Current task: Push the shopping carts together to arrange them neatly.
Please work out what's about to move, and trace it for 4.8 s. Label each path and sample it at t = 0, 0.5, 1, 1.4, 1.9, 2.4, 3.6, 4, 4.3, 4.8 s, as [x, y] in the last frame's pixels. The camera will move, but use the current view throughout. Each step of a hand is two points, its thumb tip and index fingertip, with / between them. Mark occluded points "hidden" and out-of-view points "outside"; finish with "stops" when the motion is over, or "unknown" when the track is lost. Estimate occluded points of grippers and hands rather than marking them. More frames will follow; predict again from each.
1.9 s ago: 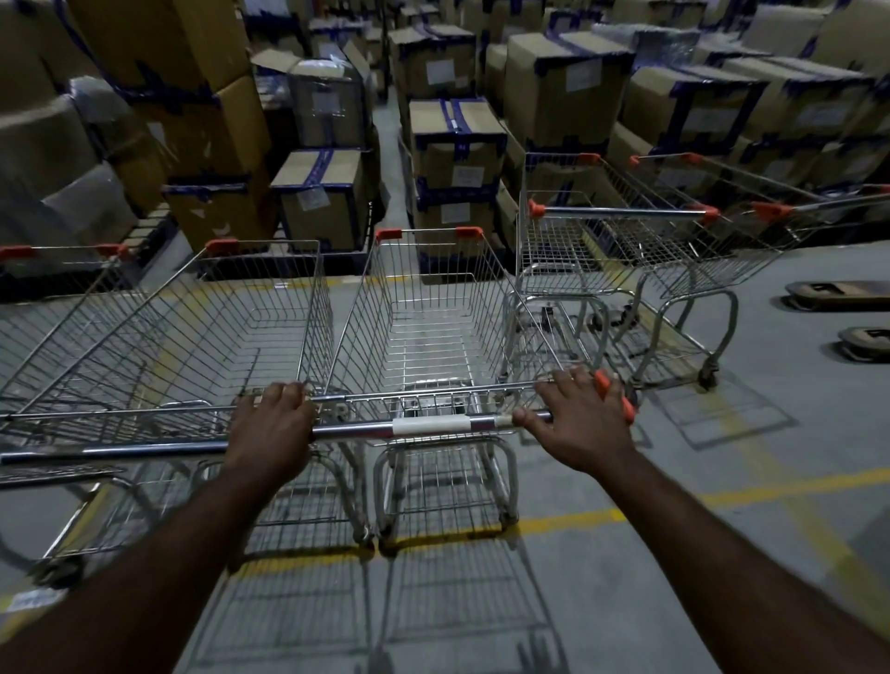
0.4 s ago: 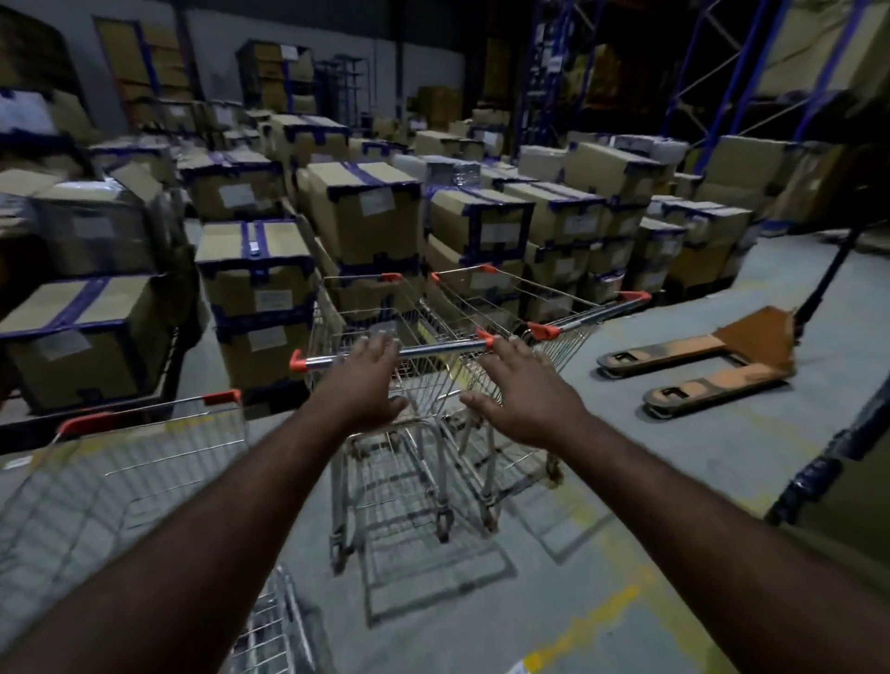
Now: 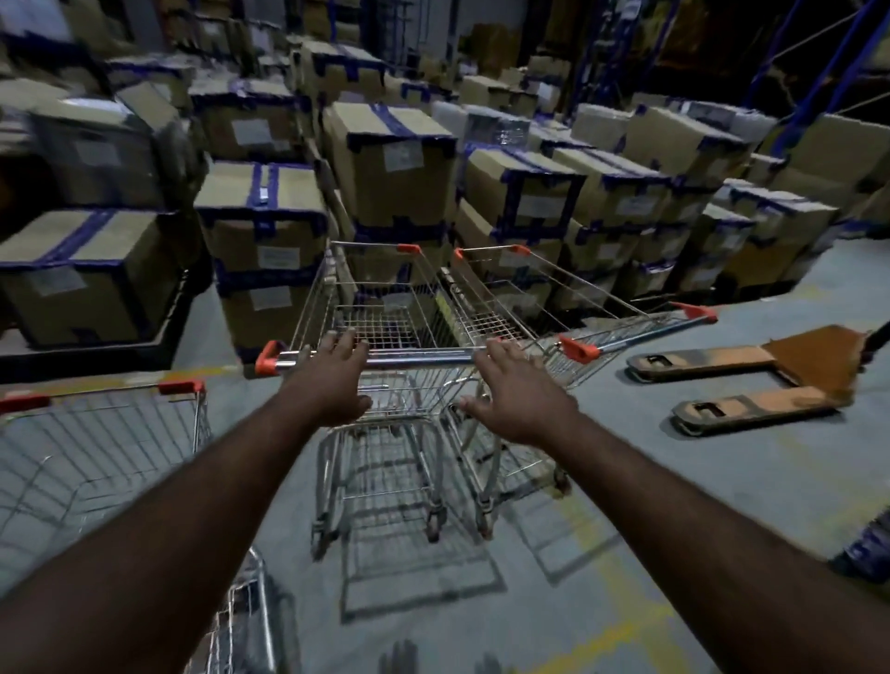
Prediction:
wire shopping cart with one orange front corner: [387, 347] [387, 355] [393, 357] [397, 379] [396, 409] [386, 445] [402, 539] [403, 568] [408, 586] [410, 594]
left hand: [373, 398]/[366, 334] [361, 399]/[343, 349] [388, 392]/[363, 384] [354, 425]/[330, 430] [330, 478]/[305, 481] [278, 575]/[261, 537] outside outside outside outside
right hand: [457, 395]/[476, 342] [446, 372]/[451, 349] [454, 378]/[472, 380] [485, 403]/[494, 406] [489, 456]/[504, 453] [507, 510]/[514, 496] outside/[594, 648] outside outside outside

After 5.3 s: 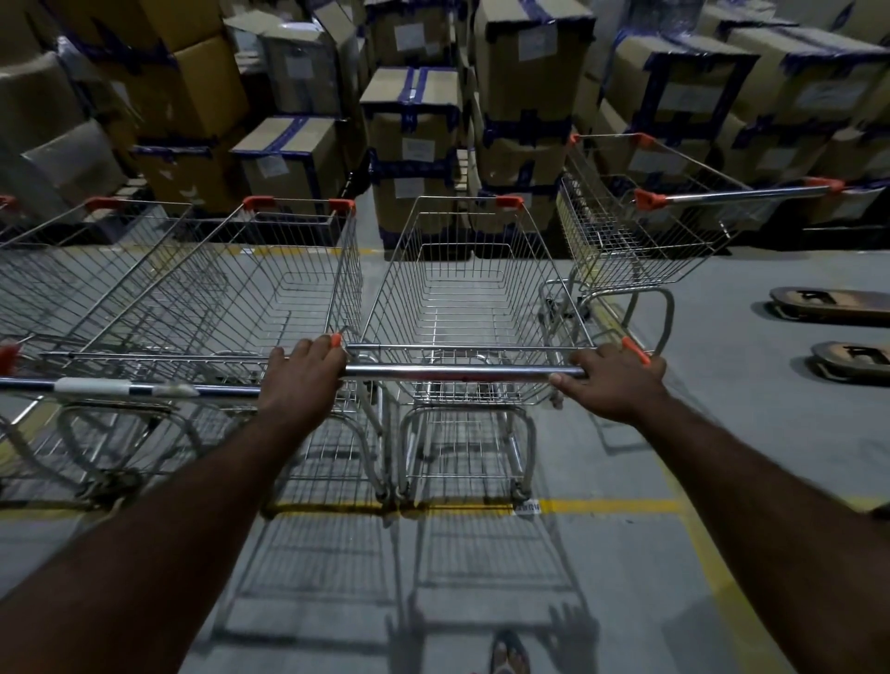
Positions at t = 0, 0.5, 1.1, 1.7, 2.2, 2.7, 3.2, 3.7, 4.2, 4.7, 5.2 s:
wire shopping cart with one orange front corner: [462, 331] [462, 332] [463, 334] [463, 334] [450, 288] stops
wire shopping cart with two orange front corners: [642, 222] [642, 222] [642, 222] [642, 222] [642, 222] [642, 222] [642, 222] [627, 225] [613, 226] [619, 242] [621, 261]
left hand: [338, 382]/[339, 352] [334, 377]/[336, 354] [335, 378]/[336, 353] [360, 393]/[346, 357] [505, 337]/[476, 320] [666, 286]/[648, 264] [740, 206]/[721, 192] [724, 203]/[696, 195] [715, 179]/[668, 195] [728, 197]/[671, 225] [730, 236]/[680, 254]
right hand: [553, 371]/[572, 359] [548, 372]/[570, 359] [552, 370]/[568, 358] [553, 368]/[569, 352] [567, 349]/[581, 330] [694, 284]/[697, 264] [770, 209]/[780, 191] [761, 191]/[766, 179] [738, 184]/[742, 201] [750, 207]/[747, 222] [785, 239]/[792, 258]

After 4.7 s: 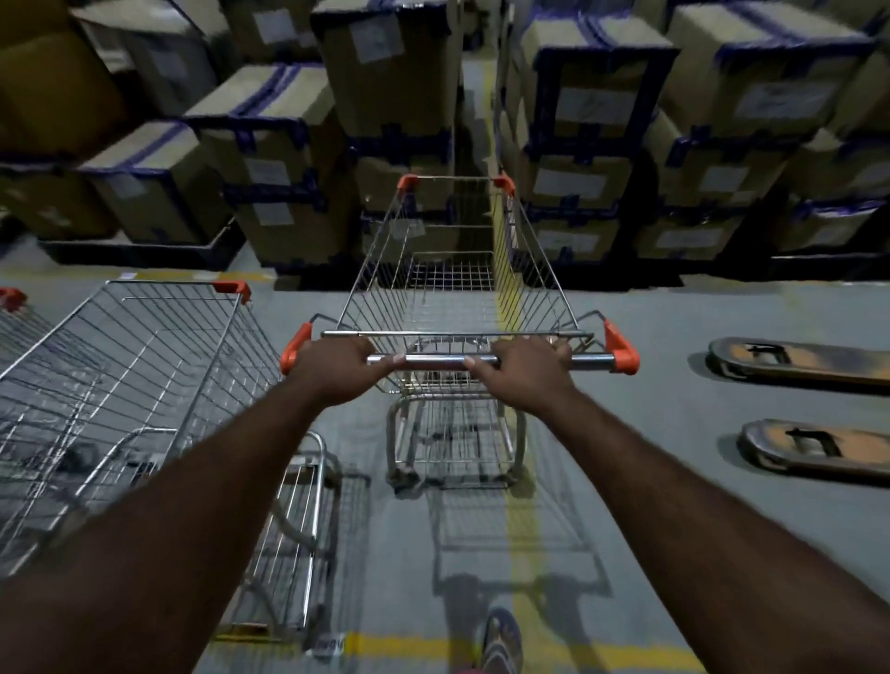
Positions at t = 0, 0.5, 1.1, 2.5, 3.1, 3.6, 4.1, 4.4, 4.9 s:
wire shopping cart with two orange front corners: [456, 313] [436, 350] [412, 396] [389, 457] [385, 474] [389, 474] [393, 478] [394, 485] [393, 486]
left hand: [405, 351]/[372, 367] [348, 449]/[320, 447] [236, 576]/[219, 566] outside outside outside outside outside outside
right hand: [467, 355]/[492, 364] [449, 455]/[510, 457] [428, 567]/[474, 517] outside outside outside outside outside outside

